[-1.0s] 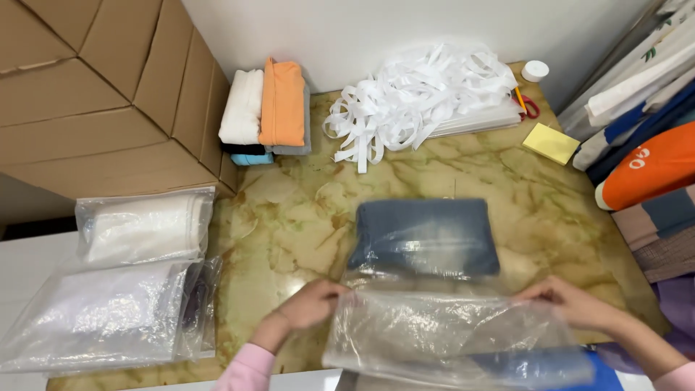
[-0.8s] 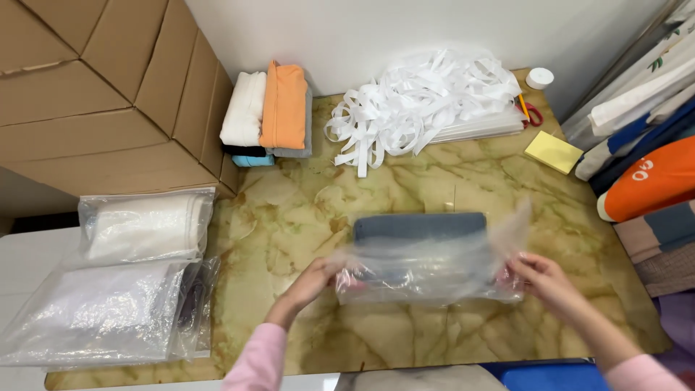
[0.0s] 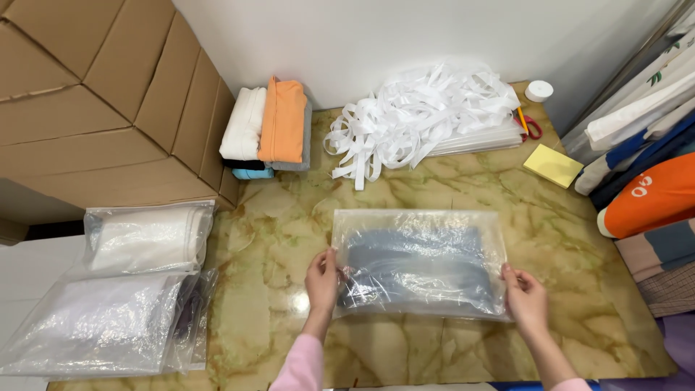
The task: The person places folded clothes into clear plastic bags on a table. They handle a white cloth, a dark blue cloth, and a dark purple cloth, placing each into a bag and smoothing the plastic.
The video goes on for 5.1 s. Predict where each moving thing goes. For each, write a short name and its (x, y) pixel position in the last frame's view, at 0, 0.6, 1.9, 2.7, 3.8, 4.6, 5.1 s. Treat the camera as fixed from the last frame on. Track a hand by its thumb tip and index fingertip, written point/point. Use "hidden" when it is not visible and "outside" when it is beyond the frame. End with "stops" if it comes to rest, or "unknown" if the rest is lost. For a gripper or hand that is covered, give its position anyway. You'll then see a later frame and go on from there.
dark blue folded cloth in clear plastic bag: (418, 265) (420, 271) (429, 274) (163, 255) (142, 251) (127, 241) (127, 241)
left hand: (330, 250)/(338, 255) (338, 288)/(343, 306) (356, 263)/(353, 266) outside (2, 270)/outside (362, 266)/(349, 236) (348, 237)/(361, 220)
right hand: (506, 266)/(500, 279) (513, 290)/(509, 315) (467, 265)/(474, 273) (145, 241)/(166, 232) (283, 279)/(285, 276) (443, 232)/(442, 232) (461, 142)/(460, 139)

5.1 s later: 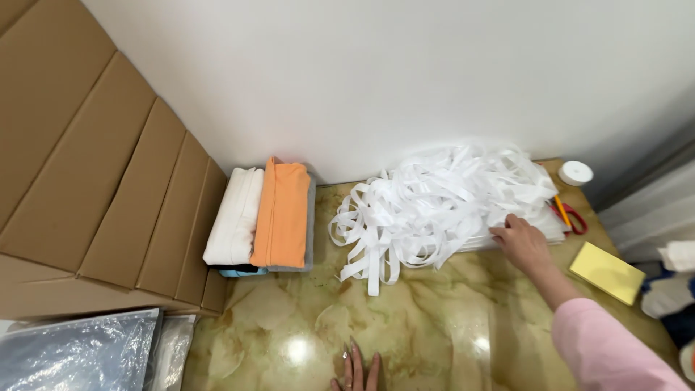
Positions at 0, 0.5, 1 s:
empty clear plastic bag: (502, 230) (487, 176) (520, 177)
left hand: (361, 373)/(377, 348) (362, 377)/(374, 347) outside/(380, 359)
right hand: (494, 237)/(492, 231) (494, 166)/(486, 174) (552, 120)/(536, 136)

